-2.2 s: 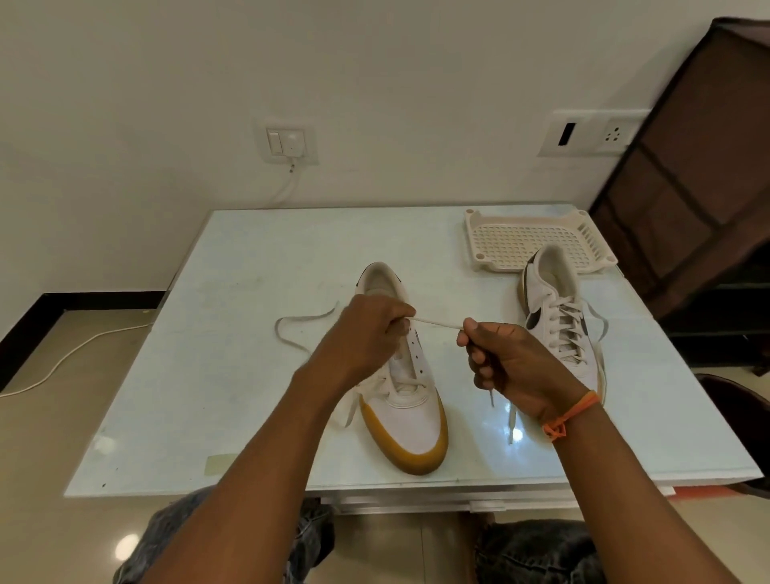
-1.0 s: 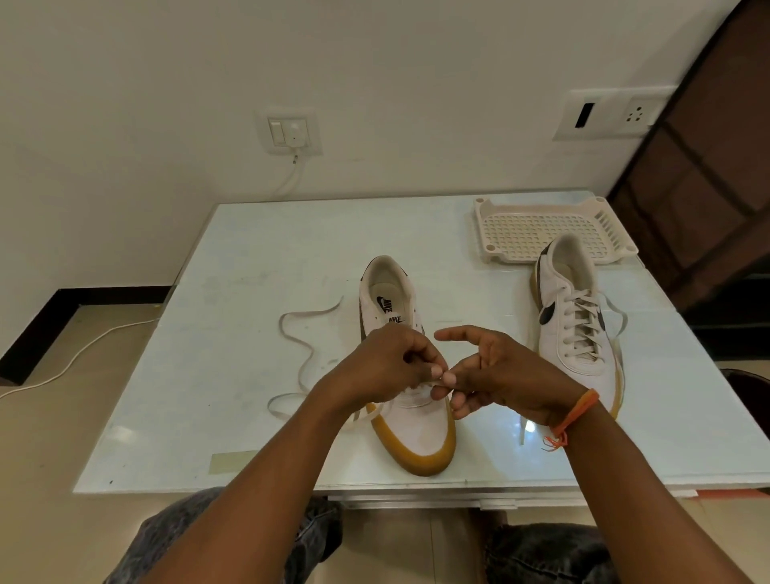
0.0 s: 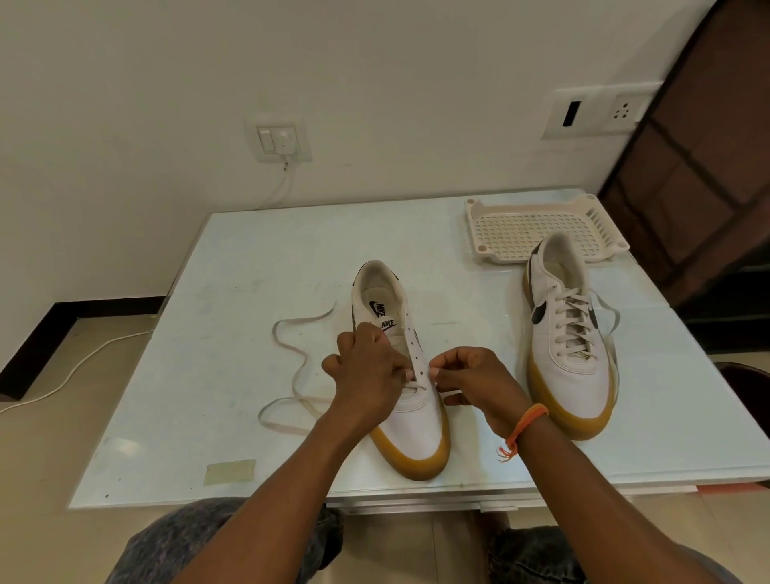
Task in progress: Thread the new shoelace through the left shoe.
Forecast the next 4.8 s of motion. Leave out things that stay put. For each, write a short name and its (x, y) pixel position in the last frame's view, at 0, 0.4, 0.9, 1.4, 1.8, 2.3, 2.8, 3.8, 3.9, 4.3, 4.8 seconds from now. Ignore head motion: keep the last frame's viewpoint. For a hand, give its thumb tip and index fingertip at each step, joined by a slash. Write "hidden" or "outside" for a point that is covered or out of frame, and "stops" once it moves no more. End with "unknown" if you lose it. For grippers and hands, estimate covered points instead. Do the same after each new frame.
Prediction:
white shoelace: (331, 391) (332, 388) (331, 391) (334, 391) (334, 390) (398, 379) (399, 383) (402, 384) (403, 385) (412, 377) (411, 374)
left hand: (407, 366)/(410, 363) (402, 371)/(411, 380) (412, 376)/(416, 373) (414, 376)/(413, 373) (428, 379)/(411, 377) (422, 367)/(408, 367) (432, 373)/(416, 374) (419, 355)/(406, 362) (418, 354)/(405, 362) (418, 352)/(408, 365) (412, 337)/(412, 370)
right hand: (431, 373)/(431, 369) (428, 383)/(428, 369) (429, 381)/(430, 369) (423, 377)/(426, 368) (421, 372)/(423, 372) (506, 323)/(499, 328) (434, 353)/(439, 342) (428, 362)/(436, 360) (432, 362)/(440, 363) (478, 326)/(486, 322) (481, 330)/(485, 339)

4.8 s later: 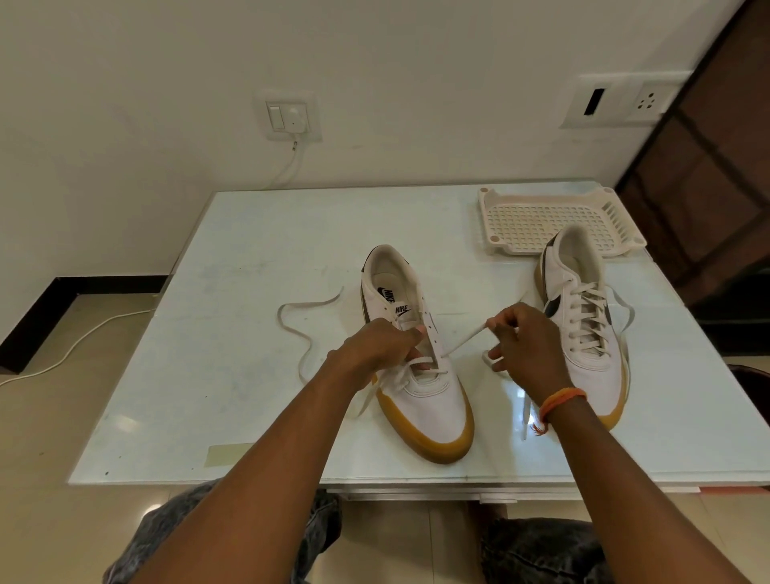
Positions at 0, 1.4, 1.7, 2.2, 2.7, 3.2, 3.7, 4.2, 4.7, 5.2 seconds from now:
white shoelace: (419, 364) (423, 367) (423, 369) (432, 367) (434, 367) (434, 369) (426, 366) (421, 375) (384, 369) (395, 342)
left hand: (422, 326)/(420, 360) (424, 357)/(411, 362) (419, 354)/(411, 358) (429, 357)/(432, 352) (424, 354)/(431, 362) (423, 342)/(417, 342) (406, 323)/(379, 299) (390, 360)/(390, 384) (357, 284)/(380, 298) (400, 302)/(408, 306)
right hand: (493, 322)/(497, 331) (453, 347)/(455, 350) (467, 331)/(465, 329) (450, 357)/(437, 353) (444, 349)/(449, 354) (448, 343)/(460, 366) (465, 319)/(480, 338) (442, 334)/(447, 320) (378, 404)/(383, 413) (387, 345)/(395, 318)

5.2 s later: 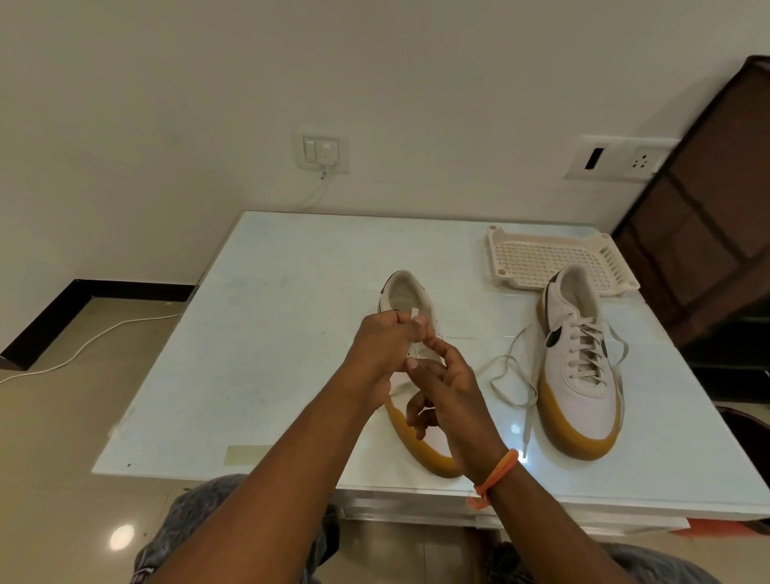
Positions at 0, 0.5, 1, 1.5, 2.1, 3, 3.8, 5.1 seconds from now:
white shoelace: (416, 355) (414, 358) (422, 359) (400, 346) (437, 373) (435, 383) (437, 381) (463, 363)
left hand: (422, 320)/(429, 325) (410, 298)/(411, 304) (434, 301)/(433, 308) (338, 288)/(336, 298) (471, 346)/(464, 352) (419, 350)/(421, 362) (427, 358)/(435, 374) (441, 363)/(436, 376)
right hand: (412, 356)/(417, 334) (423, 352)/(412, 349) (426, 347)/(413, 353) (459, 361)/(452, 358) (459, 354)/(460, 353) (460, 350)/(461, 343) (459, 363)/(453, 352) (539, 323)/(534, 321)

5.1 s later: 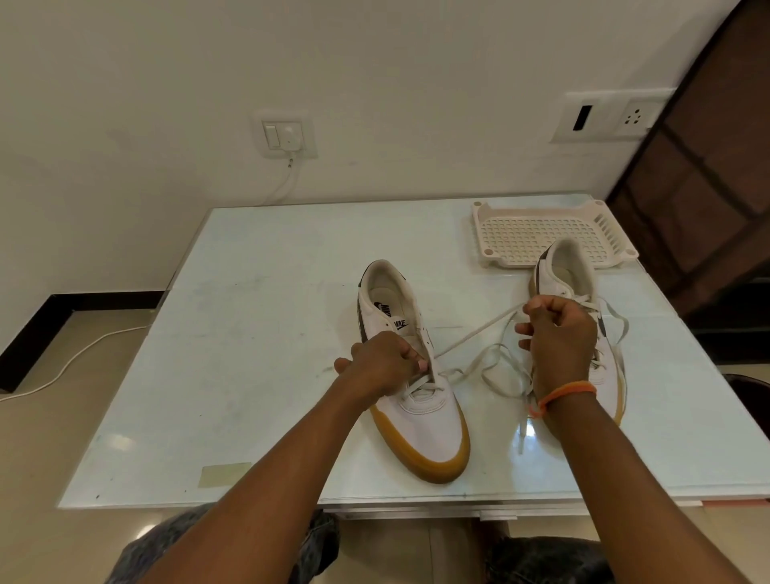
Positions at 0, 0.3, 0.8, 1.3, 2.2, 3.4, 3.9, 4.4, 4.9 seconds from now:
white shoelace: (448, 358) (428, 371) (446, 361) (432, 371) (448, 360) (433, 366) (430, 374) (431, 374) (444, 364)
left hand: (425, 359)/(419, 374) (424, 364)/(427, 367) (427, 366)/(427, 368) (429, 364)/(427, 368) (421, 363)/(420, 369) (424, 353)/(419, 359) (424, 353)/(426, 359) (422, 349)/(422, 355) (417, 341)/(413, 359)
right hand: (528, 308)/(523, 305) (428, 352)/(431, 343) (497, 316)/(503, 302) (452, 344)/(451, 350) (490, 313)/(493, 320) (448, 333)/(452, 337) (441, 359)/(438, 350) (441, 356)/(440, 352) (458, 327)/(469, 335)

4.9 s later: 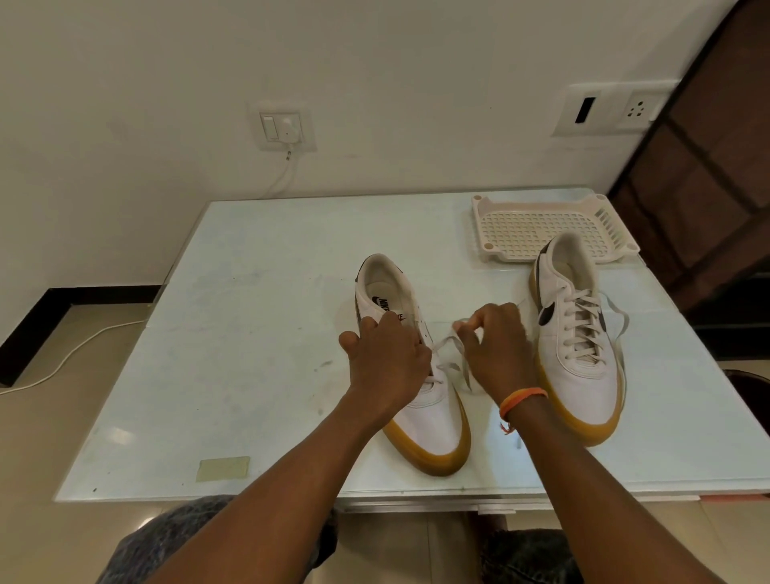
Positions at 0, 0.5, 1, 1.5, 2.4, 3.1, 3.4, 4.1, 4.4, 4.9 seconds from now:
white shoelace: (443, 359) (456, 356) (491, 352) (479, 320) (455, 322) (481, 353) (485, 352) (451, 370) (479, 375) (441, 368)
left hand: (416, 336)/(412, 353) (446, 334)/(444, 329) (483, 341)/(477, 357) (432, 270)/(435, 295) (381, 283)/(382, 305) (469, 351)/(472, 355) (371, 292)/(377, 294) (429, 366)/(404, 369) (472, 349)/(452, 359) (408, 341)/(380, 338)
right hand: (457, 322)/(469, 330) (450, 374)/(449, 363) (511, 308)/(501, 327) (568, 268)/(561, 290) (533, 288)/(520, 306) (525, 287)/(504, 278) (639, 252)/(625, 249) (459, 310)/(448, 315) (484, 298)/(472, 301) (436, 325)/(427, 325)

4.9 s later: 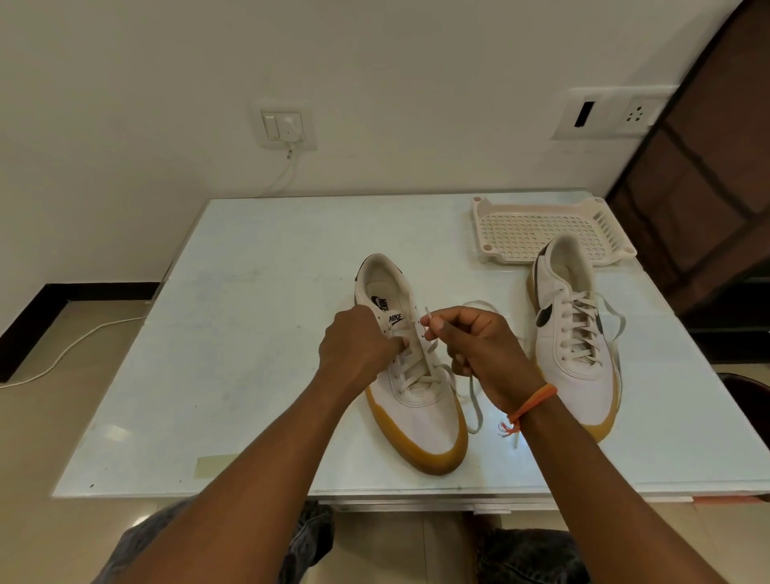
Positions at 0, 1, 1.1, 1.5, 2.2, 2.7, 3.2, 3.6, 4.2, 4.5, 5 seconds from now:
white shoelace: (439, 367) (417, 362) (415, 362) (408, 362) (398, 359) (417, 359) (419, 359) (409, 355) (409, 357) (413, 358) (417, 357)
left hand: (407, 340)/(379, 337) (391, 339)/(388, 348) (385, 342)/(384, 346) (384, 361)/(385, 356) (293, 323)/(287, 330) (357, 342)/(323, 352) (386, 338)/(377, 343) (305, 276)/(305, 285) (352, 330)/(326, 339) (392, 348)/(388, 338) (391, 361)/(381, 355)
right hand: (434, 325)/(426, 324) (414, 355)/(412, 356) (414, 356)/(409, 357) (405, 352)/(401, 354) (410, 351)/(412, 342) (436, 331)/(432, 330) (439, 354)/(443, 327) (448, 347)/(445, 328) (433, 349)/(430, 343) (445, 323)/(439, 330) (456, 338)/(450, 324)

